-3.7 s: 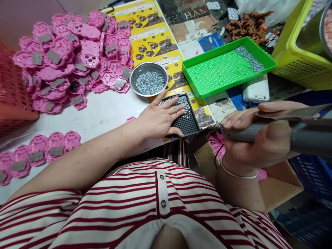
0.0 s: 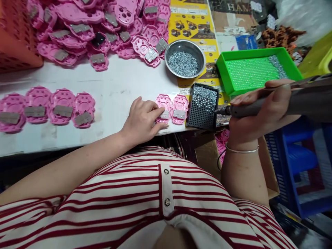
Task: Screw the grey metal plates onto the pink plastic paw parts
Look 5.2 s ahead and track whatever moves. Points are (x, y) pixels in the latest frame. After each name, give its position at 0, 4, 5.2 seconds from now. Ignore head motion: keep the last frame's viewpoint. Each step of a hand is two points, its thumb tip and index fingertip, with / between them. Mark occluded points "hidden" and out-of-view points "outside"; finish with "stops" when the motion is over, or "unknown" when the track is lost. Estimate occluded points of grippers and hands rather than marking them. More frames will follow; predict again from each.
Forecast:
grey electric screwdriver: (280, 102) (229, 113) (218, 92)
left hand: (167, 122)/(165, 112) (163, 115)/(162, 117) (166, 117)/(166, 118)
right hand: (286, 89)/(268, 83) (222, 89)/(205, 83) (186, 91)/(173, 94)

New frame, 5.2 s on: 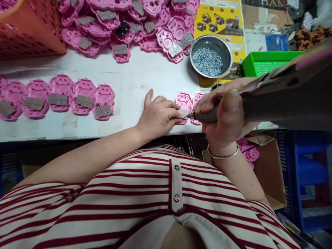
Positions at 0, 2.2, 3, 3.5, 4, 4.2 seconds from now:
grey electric screwdriver: (265, 102) (268, 107) outside outside hidden (285, 140)
left hand: (182, 118)/(181, 119) (183, 120)/(185, 98) (181, 125)/(179, 101) (182, 126)/(181, 101) (195, 122)/(191, 117) (192, 120)/(188, 121)
right hand: (225, 97)/(203, 98) (215, 103)/(198, 94) (325, 104)/(307, 95) outside/(314, 96) unknown

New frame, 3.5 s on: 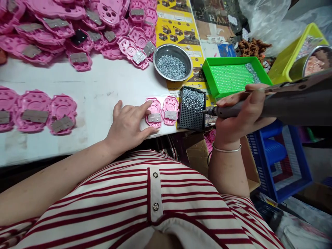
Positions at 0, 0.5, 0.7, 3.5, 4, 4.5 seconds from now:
grey electric screwdriver: (275, 104) (207, 121) (203, 120) hidden (188, 96) (183, 94)
left hand: (157, 126)/(152, 102) (167, 121)/(164, 116) (164, 119)/(161, 120) (154, 115)/(153, 117) (154, 115)/(153, 116) (154, 115)/(151, 118)
right hand: (258, 90)/(246, 87) (219, 111)/(204, 96) (209, 114)/(189, 96) unknown

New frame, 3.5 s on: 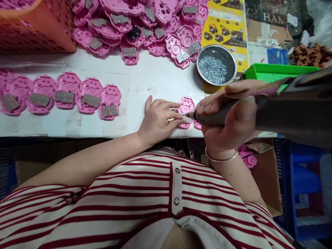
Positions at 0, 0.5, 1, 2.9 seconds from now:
grey electric screwdriver: hidden (272, 120) (270, 119) (274, 85)
left hand: (184, 119)/(183, 121) (184, 119)/(183, 119) (184, 119)/(180, 122) (184, 126)/(183, 129)

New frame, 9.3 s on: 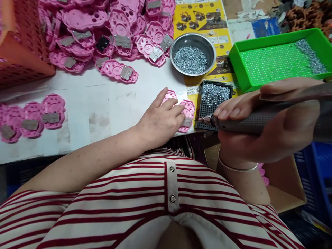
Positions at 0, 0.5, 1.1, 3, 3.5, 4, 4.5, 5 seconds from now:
grey electric screwdriver: hidden (270, 115) (265, 112) (273, 99) (283, 97) (296, 95) outside (328, 95)
left hand: (179, 117)/(181, 117) (179, 119)/(183, 118) (182, 117)/(182, 119) (179, 116)/(180, 119) (178, 116)/(182, 119) (183, 117)/(182, 118) (186, 120)/(184, 119) (186, 121)/(184, 119)

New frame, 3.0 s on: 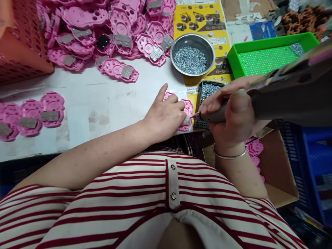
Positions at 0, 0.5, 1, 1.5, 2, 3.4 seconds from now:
grey electric screwdriver: (270, 99) (279, 97) (291, 95) outside (320, 96) (280, 119)
left hand: (179, 115)/(180, 119) (178, 115)/(182, 118) (182, 116)/(182, 117) (186, 120)/(184, 118) (186, 120)/(183, 118) (187, 125)/(187, 116)

